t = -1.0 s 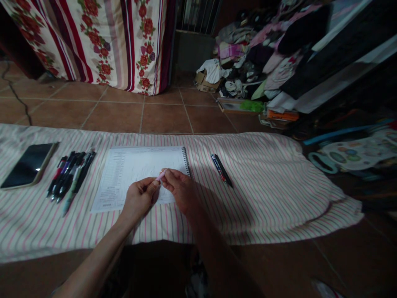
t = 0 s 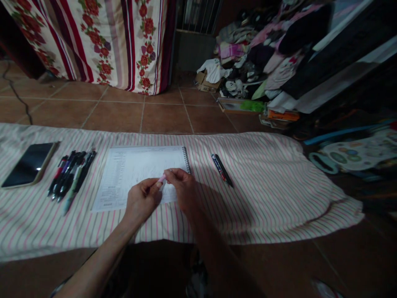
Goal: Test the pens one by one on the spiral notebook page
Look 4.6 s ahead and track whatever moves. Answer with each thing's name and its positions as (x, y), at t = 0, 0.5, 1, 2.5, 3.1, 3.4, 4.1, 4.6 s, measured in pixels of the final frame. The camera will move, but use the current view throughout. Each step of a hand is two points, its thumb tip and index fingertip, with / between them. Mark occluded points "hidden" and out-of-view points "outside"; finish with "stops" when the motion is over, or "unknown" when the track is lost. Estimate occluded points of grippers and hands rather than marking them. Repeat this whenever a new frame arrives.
pink pen grip section: (163, 178) (164, 174) (165, 177) (165, 175) (166, 176) (165, 178) (166, 177) (171, 173)
left hand: (162, 184)/(162, 182) (163, 182)/(164, 188) (165, 184)/(165, 191) (163, 183)/(164, 185) (165, 183)/(167, 189) unknown
right hand: (166, 171)/(164, 174) (169, 170)/(166, 167) (169, 172)/(167, 172) (170, 172)/(165, 172) (170, 171)/(166, 171) (169, 171)/(168, 173) (166, 172)/(167, 173) (174, 169)/(172, 168)

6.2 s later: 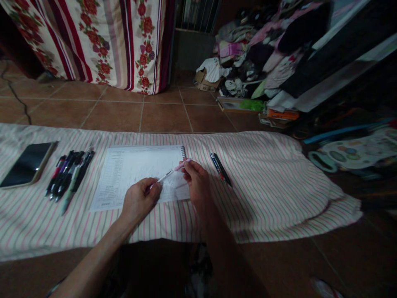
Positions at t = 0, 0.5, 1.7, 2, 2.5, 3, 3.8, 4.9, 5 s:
pink pen barrel: (151, 187) (150, 186) (148, 185) (147, 185) (147, 185) (146, 186) (140, 181) (143, 181) (146, 180)
thin white ink refill: (164, 177) (162, 177) (160, 175) (160, 175) (160, 175) (159, 177) (151, 173) (153, 173) (155, 172)
left hand: (159, 184)/(160, 184) (157, 183)/(157, 183) (153, 182)/(154, 182) (153, 182)/(154, 182) (153, 182)/(155, 183) (152, 184)/(154, 183) (142, 182)/(144, 183) (147, 181)/(149, 182) (149, 180)/(151, 181)
right hand: (184, 161)/(183, 160) (186, 162)/(191, 155) (184, 168)/(181, 163) (183, 165)/(180, 163) (170, 167)/(166, 168) (169, 167)/(167, 170) (163, 173)/(162, 174) (173, 168)/(171, 164) (170, 168)/(168, 166)

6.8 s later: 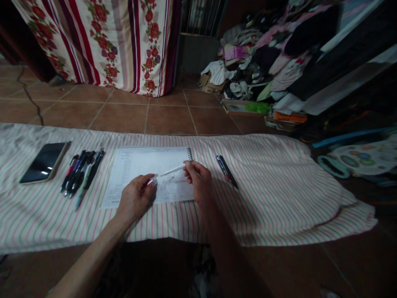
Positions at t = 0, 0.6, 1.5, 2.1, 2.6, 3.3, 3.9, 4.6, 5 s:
pink pen barrel: (150, 182) (147, 182) (146, 181) (147, 180) (148, 180) (146, 180) (141, 179) (134, 177) (125, 176)
thin white ink refill: (172, 171) (163, 173) (159, 174) (161, 175) (157, 177) (162, 176) (167, 178) stops
left hand: (152, 183)/(155, 177) (150, 183)/(152, 179) (148, 181)/(149, 181) (146, 182)/(148, 182) (146, 182)/(151, 179) (146, 180)/(150, 178) (133, 175)/(140, 172) (133, 177)/(134, 177) (185, 242)/(187, 204)
right hand: (186, 162)/(184, 167) (174, 165)/(173, 168) (168, 172)/(164, 168) (170, 172)/(166, 172) (164, 174)/(162, 175) (180, 169)/(169, 164) (184, 167)/(175, 163) (178, 171)/(179, 173) (185, 193)/(179, 180)

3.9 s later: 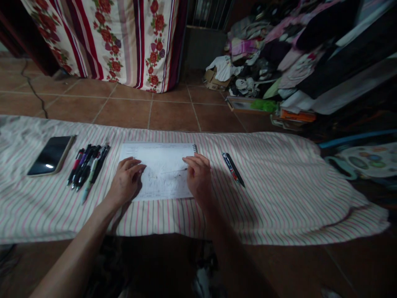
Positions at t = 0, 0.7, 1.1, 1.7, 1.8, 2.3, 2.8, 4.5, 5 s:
pink pen barrel: (146, 174) (140, 173) (130, 171) stops
left hand: (140, 170)/(146, 168) (139, 172)/(140, 172) (198, 239)/(196, 201) (138, 214)/(145, 202) (136, 214)/(145, 203) (142, 183)/(145, 177) (142, 187)/(146, 182) unknown
right hand: (191, 164)/(182, 159) (185, 167)/(186, 169) (194, 190)/(186, 177) unknown

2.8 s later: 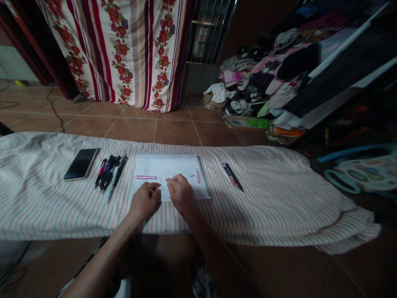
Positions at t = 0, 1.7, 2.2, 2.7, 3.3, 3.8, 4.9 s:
thin white ink refill: (187, 176) (187, 176) (187, 176) (187, 176) (187, 176) (187, 176) (177, 177)
right hand: (169, 184)/(166, 181) (168, 182)/(164, 182) (165, 184)/(164, 186) (166, 182)/(165, 184) (170, 180)/(168, 179) (170, 179)/(167, 180) (184, 174)/(181, 169)

